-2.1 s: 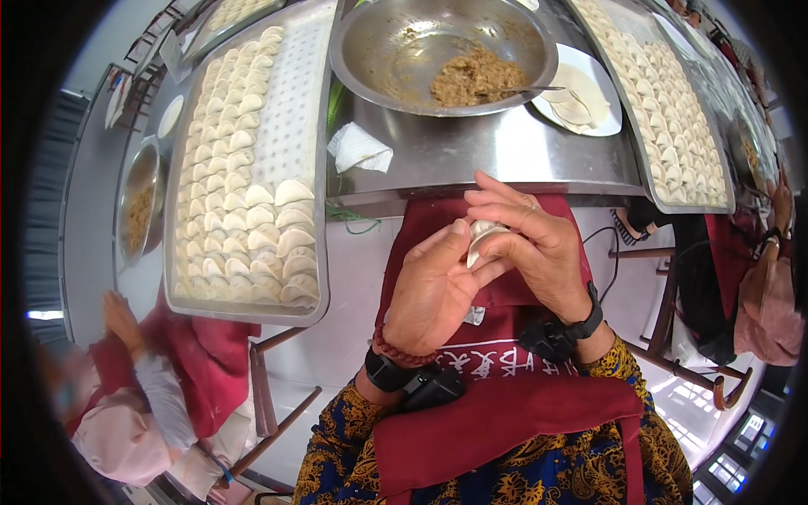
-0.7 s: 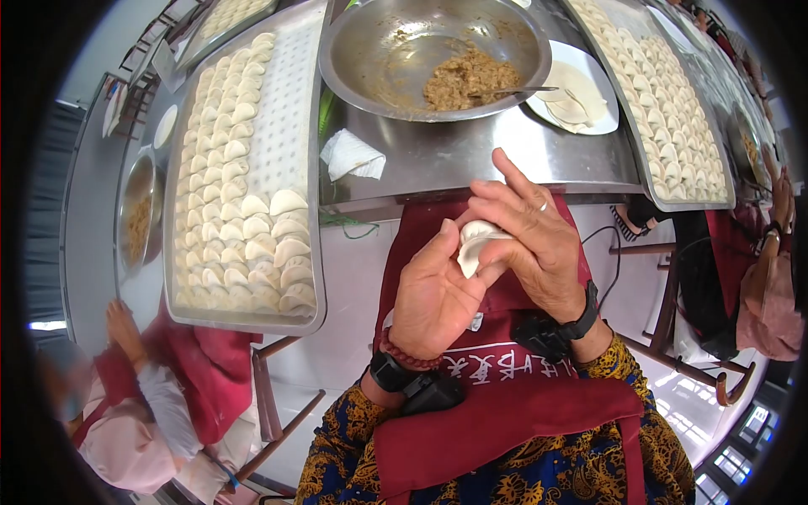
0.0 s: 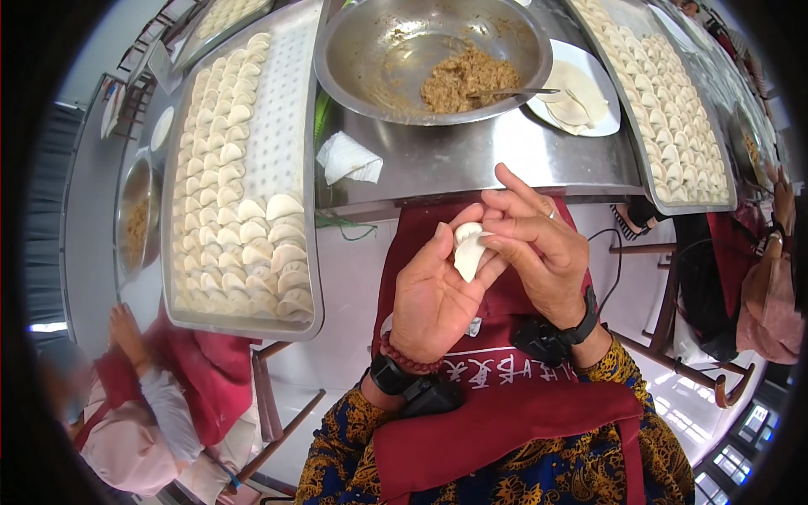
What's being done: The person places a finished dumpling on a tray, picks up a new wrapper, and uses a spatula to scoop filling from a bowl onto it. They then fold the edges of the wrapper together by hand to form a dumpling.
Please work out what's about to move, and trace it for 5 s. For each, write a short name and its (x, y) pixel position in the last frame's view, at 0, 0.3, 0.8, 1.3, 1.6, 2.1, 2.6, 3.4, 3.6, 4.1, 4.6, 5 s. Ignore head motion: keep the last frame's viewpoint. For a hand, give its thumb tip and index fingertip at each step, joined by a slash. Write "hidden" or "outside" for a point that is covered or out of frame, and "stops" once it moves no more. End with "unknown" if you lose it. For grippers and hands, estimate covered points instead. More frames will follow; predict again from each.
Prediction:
folded dumpling: (470, 250) (471, 254) (465, 262) (467, 260) (469, 259) (471, 257) (473, 242) (450, 238) (429, 233) (248, 182) (267, 187) (276, 186)
left hand: (432, 224)/(474, 206) (439, 226)/(478, 212) (431, 220)/(480, 215) (428, 220)/(485, 225) (437, 222)/(495, 232) (427, 212)/(491, 225) (423, 203)/(488, 208) (403, 207)/(453, 208) (381, 206)/(431, 202) (379, 232)/(406, 223) (389, 236)/(415, 222) (395, 231)/(421, 223)
right hand: (486, 245)/(489, 221) (483, 248)/(480, 231) (477, 265)/(474, 255) (470, 286)/(472, 275) (471, 295)/(473, 286) (480, 264)/(474, 258) (482, 241)/(474, 231) (461, 238)/(452, 236) (443, 227)/(431, 226) (249, 168)/(246, 167) (263, 172)/(265, 171) (273, 174)/(269, 174)

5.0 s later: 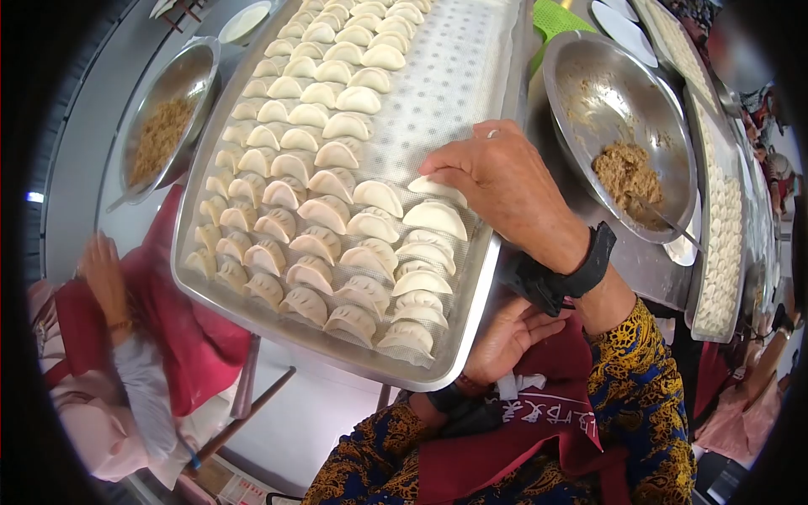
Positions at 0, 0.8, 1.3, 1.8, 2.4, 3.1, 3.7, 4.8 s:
round dumpling wrapper: hidden hidden hidden hidden (679, 231) (672, 264) (622, 316) (615, 299)
round dumpling wrapper: hidden hidden hidden hidden (676, 217) (665, 256) (635, 290) (647, 271)
left hand: (529, 290)/(554, 291) (550, 295)/(567, 293) (596, 297)/(602, 300) (601, 300)/(604, 305) unknown
right hand: (443, 173)/(434, 169) (554, 254)/(552, 234) (681, 273)/(685, 264) (686, 235)/(688, 231) (698, 191)/(691, 191) (688, 270)/(679, 266) (675, 296)/(662, 283) (680, 243)/(692, 225)

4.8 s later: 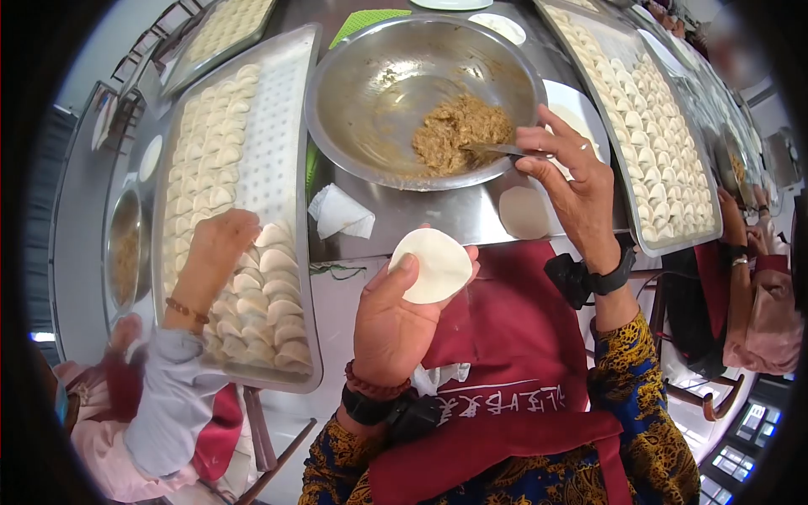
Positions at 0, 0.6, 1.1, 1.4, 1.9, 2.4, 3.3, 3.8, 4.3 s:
round dumpling wrapper: (431, 265) (426, 244) (418, 229) (408, 226) (402, 240) (397, 255) (414, 237) (414, 238) (408, 254)
flat metal spatula: (502, 149) (493, 132) (493, 153) (483, 157) (480, 188) (444, 276) (487, 163) (493, 182) (455, 261)
left hand: (405, 260)/(434, 234) (397, 233)/(427, 218) (378, 216)/(421, 201) (365, 210)/(408, 190) (353, 225)/(401, 199) (347, 241)/(393, 218) (361, 220)/(414, 206) (356, 220)/(414, 197) (350, 240)/(410, 215)
right hand: (528, 163)/(529, 135) (522, 133)/(516, 126) (519, 143)/(506, 143) (515, 148)/(498, 150) (547, 167)/(519, 162) (483, 334)/(476, 317) (523, 152)/(513, 148) (566, 157)/(535, 158) (495, 324)/(493, 303)

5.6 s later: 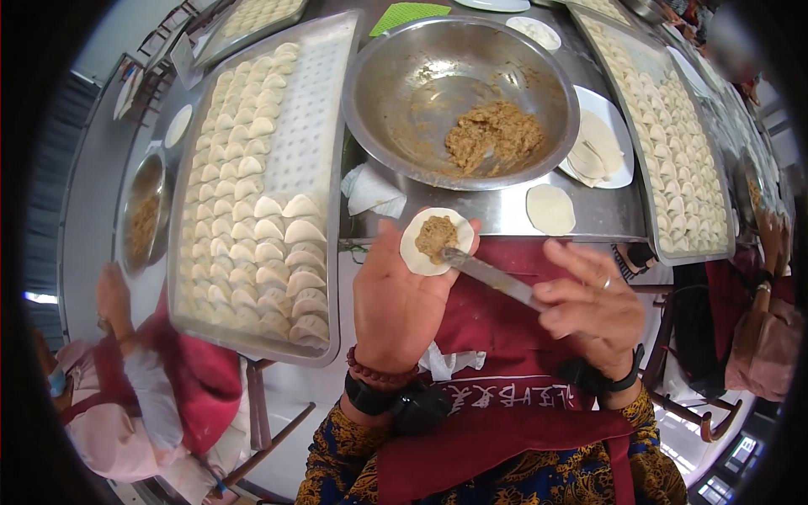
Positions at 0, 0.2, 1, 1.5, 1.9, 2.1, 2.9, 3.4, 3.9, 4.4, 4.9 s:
round dumpling wrapper: (437, 241) (448, 242) (485, 258) (505, 281) (504, 296) (503, 294) (507, 271) (515, 277) (527, 287) stops
flat metal spatula: (496, 279) (550, 191) (531, 161) stops
left hand: (381, 221)/(438, 209) (399, 221)/(451, 211) (436, 229)/(495, 226) (469, 248)/(516, 240) (535, 302)/(531, 262) (534, 298)/(534, 263) (502, 279)/(503, 231) (512, 284)/(514, 239) (534, 296)/(530, 249) (531, 284)/(527, 238) (518, 283)/(535, 256)
right hand: (540, 331)/(541, 317) (588, 237)/(582, 233) (553, 244)/(561, 212) (522, 296)/(524, 287) (529, 286)/(524, 281) (527, 282)/(520, 275) (531, 270)/(513, 246) (539, 271)/(531, 258) (543, 289)/(544, 267) (545, 277)/(540, 269) (530, 289)/(531, 268)

